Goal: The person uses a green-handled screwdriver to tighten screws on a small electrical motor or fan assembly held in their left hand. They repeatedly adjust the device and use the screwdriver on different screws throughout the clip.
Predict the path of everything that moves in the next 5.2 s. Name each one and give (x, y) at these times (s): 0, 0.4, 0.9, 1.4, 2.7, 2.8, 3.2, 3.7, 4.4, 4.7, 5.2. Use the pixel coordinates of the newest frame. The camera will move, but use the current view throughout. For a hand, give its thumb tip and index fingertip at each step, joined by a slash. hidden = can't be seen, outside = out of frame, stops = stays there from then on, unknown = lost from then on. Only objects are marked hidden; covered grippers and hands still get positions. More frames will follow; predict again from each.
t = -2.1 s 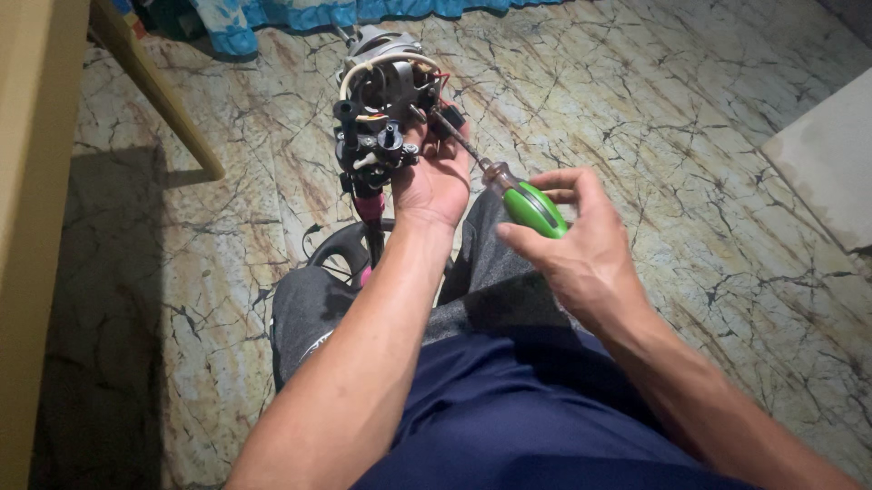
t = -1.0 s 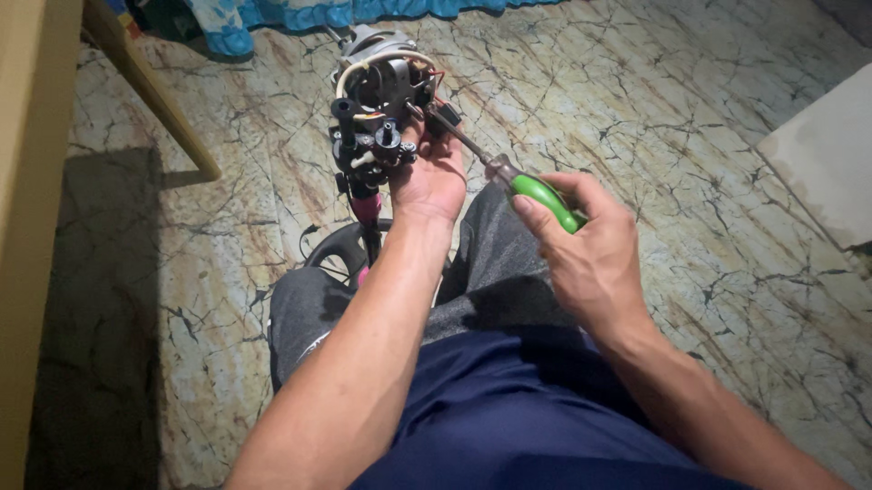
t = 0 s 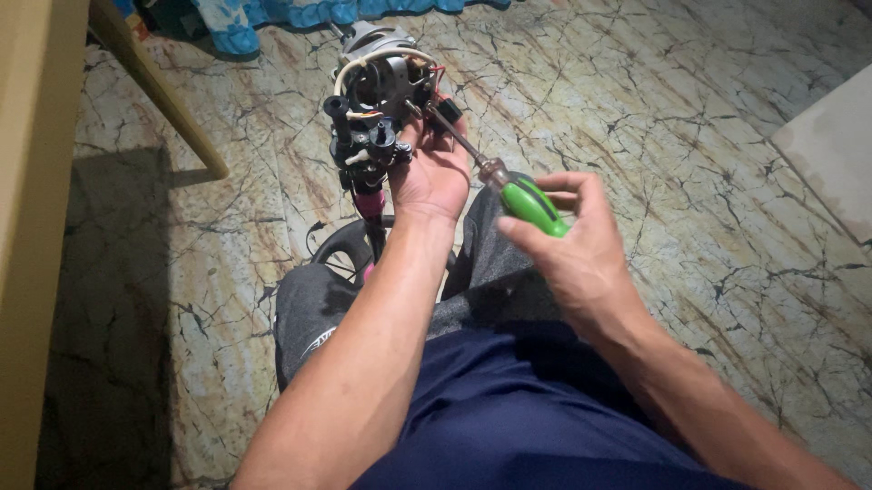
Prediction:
green-handled screwdriver: (507, 188) (515, 181) (513, 176) (509, 179) (503, 185) (500, 193) (491, 203) (494, 205) (504, 207) (503, 212) (502, 219)
left hand: (413, 117)/(420, 102) (412, 115)/(417, 99) (411, 119)/(417, 105) (410, 117)/(416, 104) (411, 117)/(419, 100) (411, 117)/(420, 103) (409, 121)/(417, 103) (415, 120)/(422, 107) (415, 124)/(423, 121) (415, 134)/(422, 129) (402, 125)/(408, 126)
right hand: (500, 215)/(538, 176) (508, 204)/(558, 159) (540, 175)/(555, 172) (521, 195)/(550, 175) (530, 199)/(537, 189) (530, 202)/(526, 190) (510, 223)/(499, 222) (504, 227)/(499, 218) (515, 235)/(523, 208) (514, 243)/(522, 212) (523, 249)/(520, 224)

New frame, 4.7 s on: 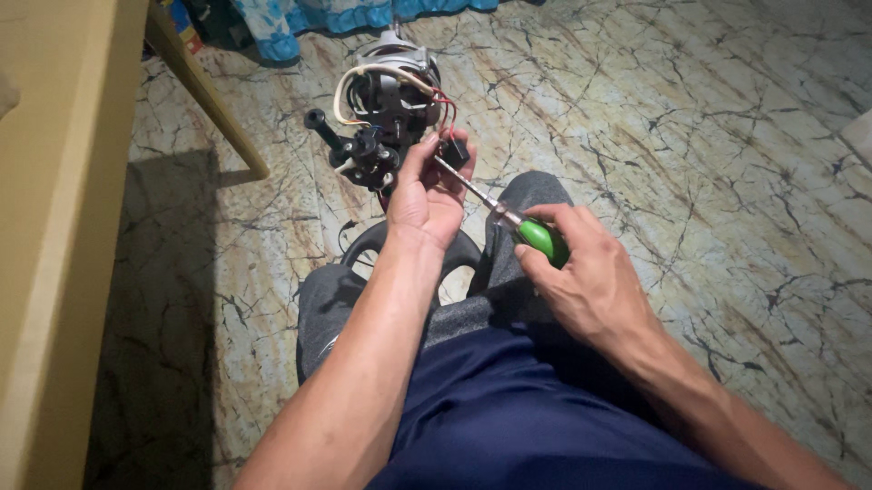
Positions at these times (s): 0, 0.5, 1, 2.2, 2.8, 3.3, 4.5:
green-handled screwdriver: (512, 219) (513, 226) (488, 128) (446, 119) (444, 125) (449, 121) (431, 75)
stand fan with exposed motor: (388, 106) (383, 104) (377, 88) (364, 95) (366, 96) (365, 94) (364, 77)
left hand: (431, 139)/(438, 134) (419, 131)/(425, 131) (410, 128)/(414, 134) (410, 141)/(410, 145) (415, 141)/(428, 159) (419, 146)/(410, 160) (392, 134)/(381, 119)
right hand: (523, 251)/(533, 219) (532, 257)/(532, 231) (445, 147)/(465, 144) (419, 150)/(428, 138) (431, 151)/(435, 130) (433, 151)/(438, 133) (393, 88)/(407, 81)

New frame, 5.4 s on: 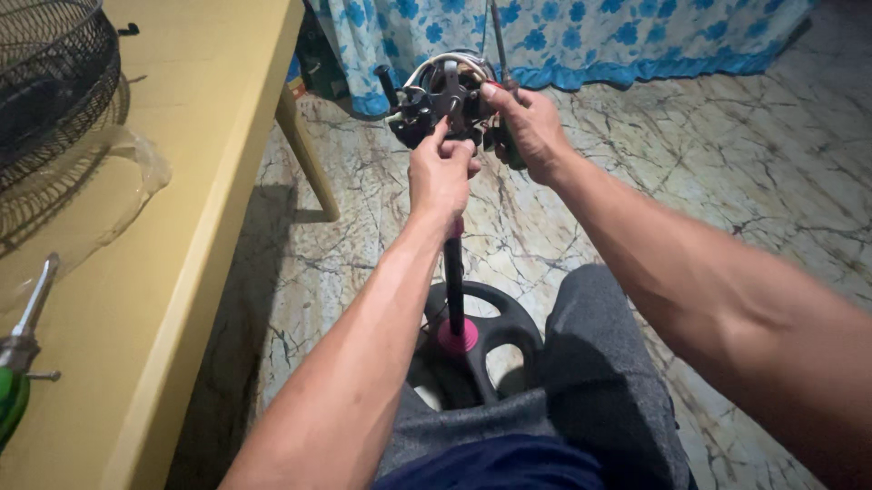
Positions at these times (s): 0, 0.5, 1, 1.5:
green-handled screwdriver: (508, 90) (504, 64) (496, 67) (496, 77)
stand fan with exposed motor: (447, 103) (448, 80) (441, 82) (439, 93)
left hand: (470, 145)/(453, 116) (470, 115)/(451, 92) (464, 112)/(447, 94) (461, 126)/(446, 109)
right hand: (490, 89)/(487, 107) (494, 56)/(490, 84) (487, 60)/(483, 88) (488, 70)/(481, 99)

